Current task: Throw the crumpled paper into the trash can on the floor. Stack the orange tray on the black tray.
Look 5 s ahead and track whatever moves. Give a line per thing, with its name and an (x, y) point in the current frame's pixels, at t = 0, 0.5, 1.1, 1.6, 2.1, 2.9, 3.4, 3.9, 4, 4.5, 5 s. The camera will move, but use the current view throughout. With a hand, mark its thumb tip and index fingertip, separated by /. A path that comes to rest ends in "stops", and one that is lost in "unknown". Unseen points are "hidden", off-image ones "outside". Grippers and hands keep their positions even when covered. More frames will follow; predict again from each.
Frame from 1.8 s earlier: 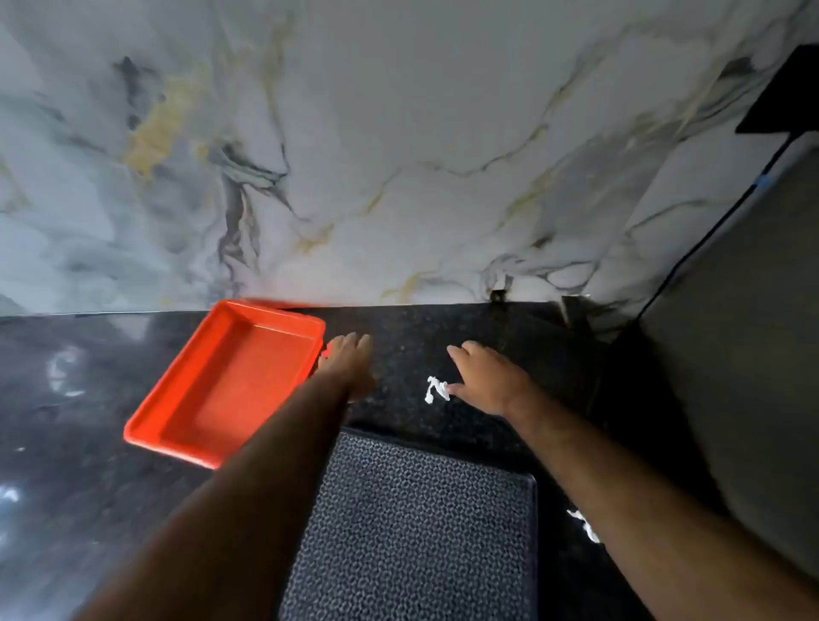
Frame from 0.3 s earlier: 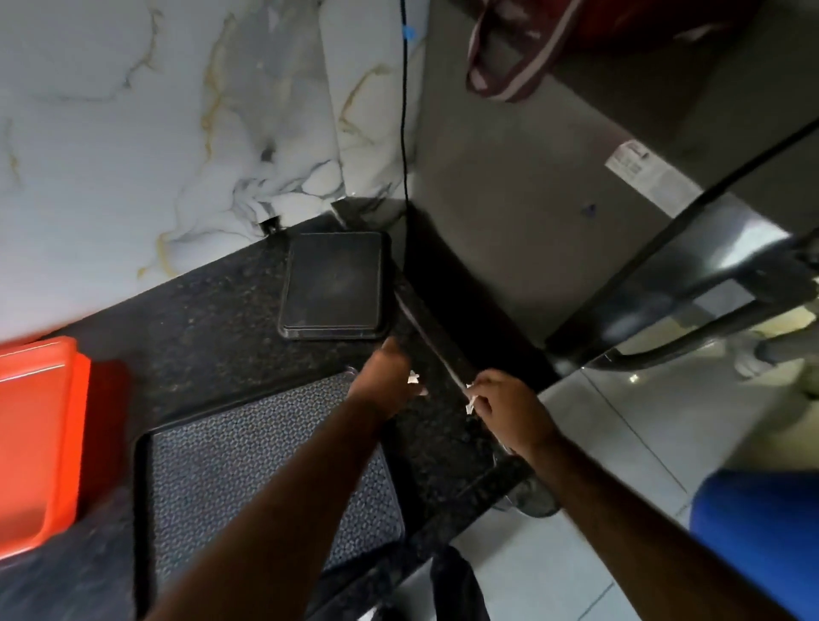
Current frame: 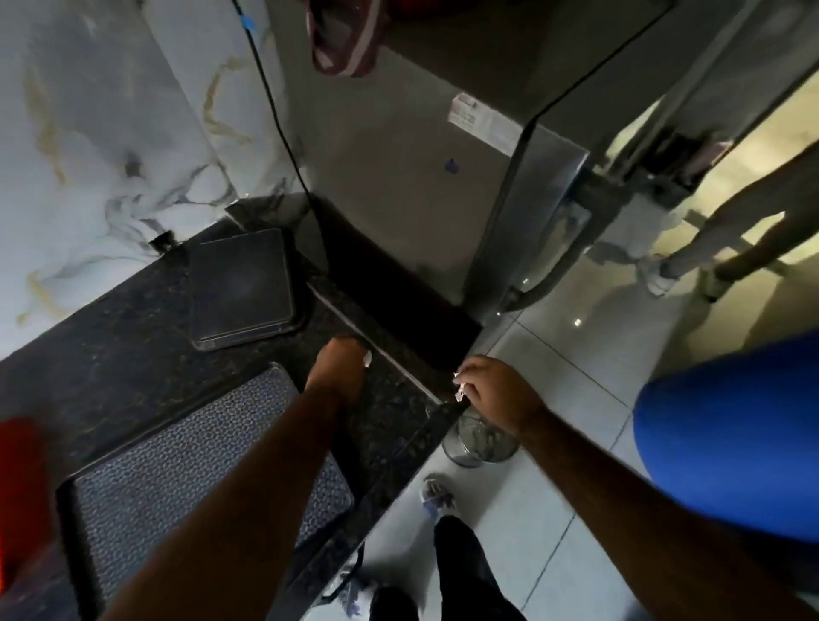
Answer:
crumpled white paper: (367, 359) (540, 413) (494, 427) hidden hidden hidden hidden hidden hidden hidden hidden
crumpled white paper: (459, 389) (550, 426) (511, 428) hidden hidden hidden hidden hidden hidden hidden hidden
orange plastic tray: (15, 499) (15, 499) (15, 499) (15, 499) (15, 499) (15, 499) (15, 499) (15, 499) (15, 499) outside (84, 490)
large black patterned tray: (192, 493) (192, 493) (192, 493) (192, 493) (192, 493) (192, 493) (229, 492) (247, 514) stops
left hand: (362, 363)/(363, 363) (529, 411)/(530, 410) (499, 434)/(493, 430) (522, 422)/(507, 399) (502, 365)/(460, 328) (103, 539)/(16, 528) outside outside outside outside outside
right hand: (470, 388)/(459, 383) (552, 431)/(540, 429) (509, 432)/(508, 430) (537, 426)/(554, 399) (514, 387)/(528, 327) (242, 445)/(249, 378) (330, 439)/(333, 430) (243, 429)/(244, 434) (124, 456)/(142, 452) outside (136, 432)/(147, 416)

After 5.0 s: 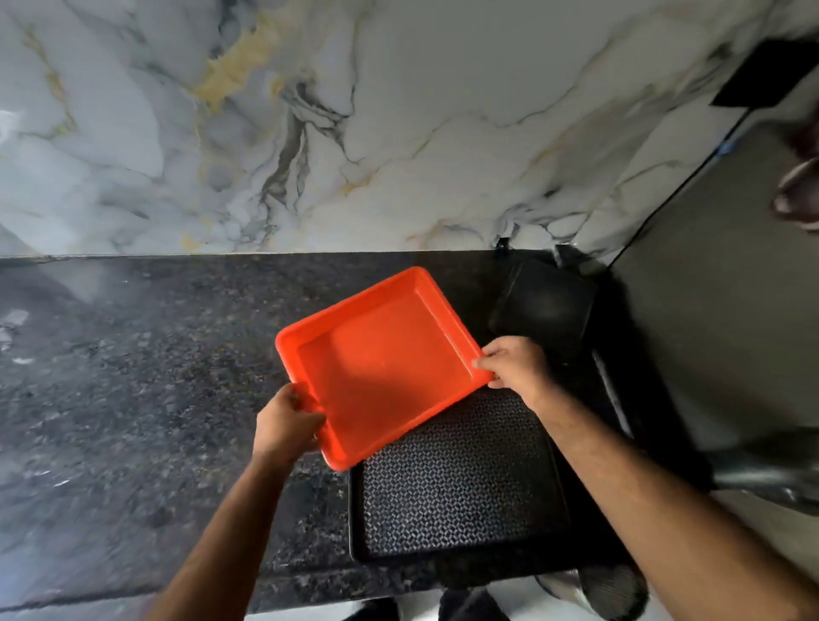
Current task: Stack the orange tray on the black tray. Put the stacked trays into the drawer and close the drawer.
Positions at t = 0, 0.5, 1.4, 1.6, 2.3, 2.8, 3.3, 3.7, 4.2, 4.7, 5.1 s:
orange plastic tray: (383, 366) (461, 461) stops
small black tray: (544, 307) (544, 307) (542, 306) (535, 304) (562, 299) (475, 458) (463, 468) stops
left hand: (321, 420)/(317, 394) (380, 486)/(375, 453) (576, 340)/(561, 338) (553, 338)/(534, 343) (493, 319)/(499, 293) (409, 468)/(402, 450) (419, 482)/(400, 478) (435, 499)/(395, 468) (403, 563)/(339, 535) outside/(337, 598) outside
right hand: (476, 365)/(482, 359) (549, 487)/(562, 486) (563, 286)/(577, 271) (555, 279)/(570, 272) (647, 278)/(622, 277) (546, 452)/(544, 426) (497, 480)/(513, 441) (486, 499)/(509, 465) (563, 559)/(592, 505) outside/(609, 565) outside/(608, 564)

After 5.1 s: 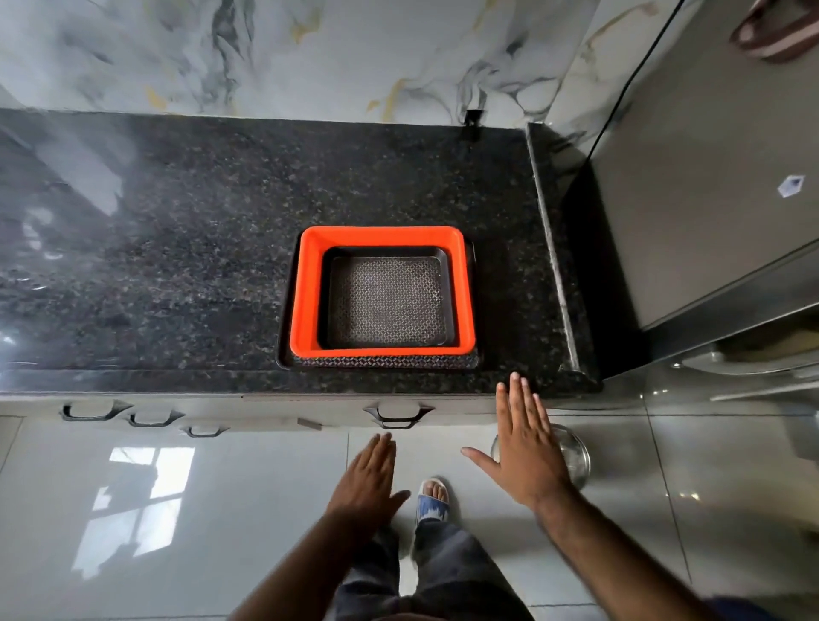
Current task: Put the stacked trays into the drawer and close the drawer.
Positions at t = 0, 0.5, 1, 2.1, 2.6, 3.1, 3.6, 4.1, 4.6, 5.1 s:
orange plastic tray: (383, 292) (383, 292) (383, 292) (383, 292) (383, 292) (398, 294) (419, 480) (415, 492) (428, 431) (430, 430)
large black patterned tray: (380, 361) (380, 361) (380, 361) (380, 361) (382, 360) (395, 373) (416, 567) (412, 571) (429, 490) (431, 476)
small black tray: (386, 298) (386, 298) (386, 298) (386, 298) (386, 298) (403, 301) (424, 489) (418, 497) (429, 427) (430, 426)
wire basket drawer: (398, 411) (398, 412) (404, 463) (403, 514) (412, 514) stops
left hand: (408, 485)/(388, 437) (416, 472)/(405, 416) (356, 511)/(337, 460) (321, 570)/(307, 503) (285, 307)/(286, 314) (298, 314)/(294, 306) (293, 508)/(284, 519) (303, 529)/(302, 527) (349, 445)/(342, 457) (358, 432)/(356, 436)
right hand: (464, 444)/(507, 386) (457, 444)/(505, 384) (468, 512)/(508, 452) (485, 564)/(522, 495) (477, 315)/(486, 307) (497, 320)/(507, 303) (537, 509)/(542, 492) (521, 515)/(521, 500) (509, 449)/(513, 443) (503, 434)/(503, 433)

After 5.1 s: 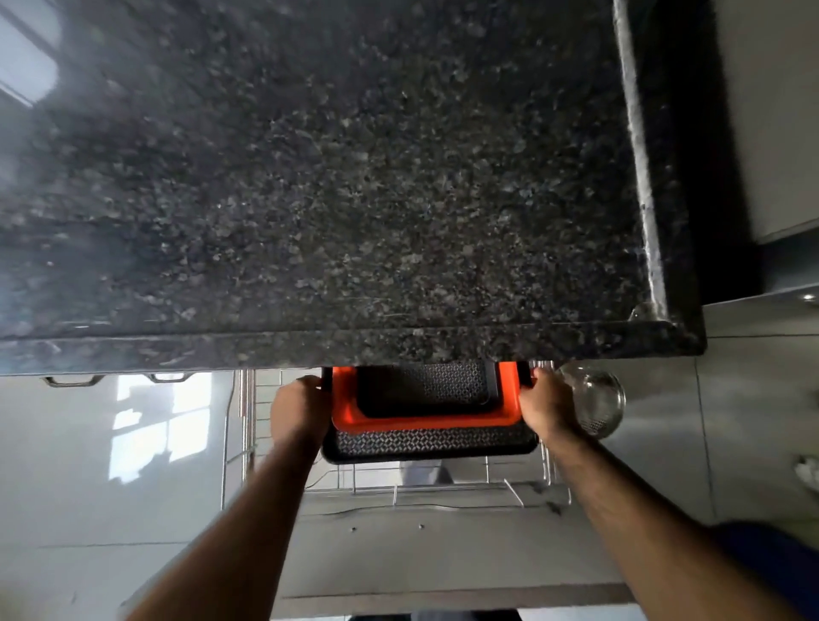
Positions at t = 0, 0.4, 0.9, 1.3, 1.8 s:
orange plastic tray: (426, 391) (428, 387) (427, 391) (427, 391) (421, 366)
large black patterned tray: (429, 443) (431, 443) (429, 454) (429, 454) (424, 408)
small black tray: (426, 385) (429, 383) (427, 386) (427, 386) (422, 360)
wire basket drawer: (403, 493) (403, 493) (403, 493) (386, 539) (382, 488)
left hand: (328, 396)/(327, 400) (343, 410)/(345, 426) (229, 490)/(225, 483) outside (93, 547)/(158, 524)
right hand: (526, 392)/(525, 389) (498, 362)/(510, 376) (607, 469)/(619, 453) outside/(641, 596) (696, 508)/(608, 485)

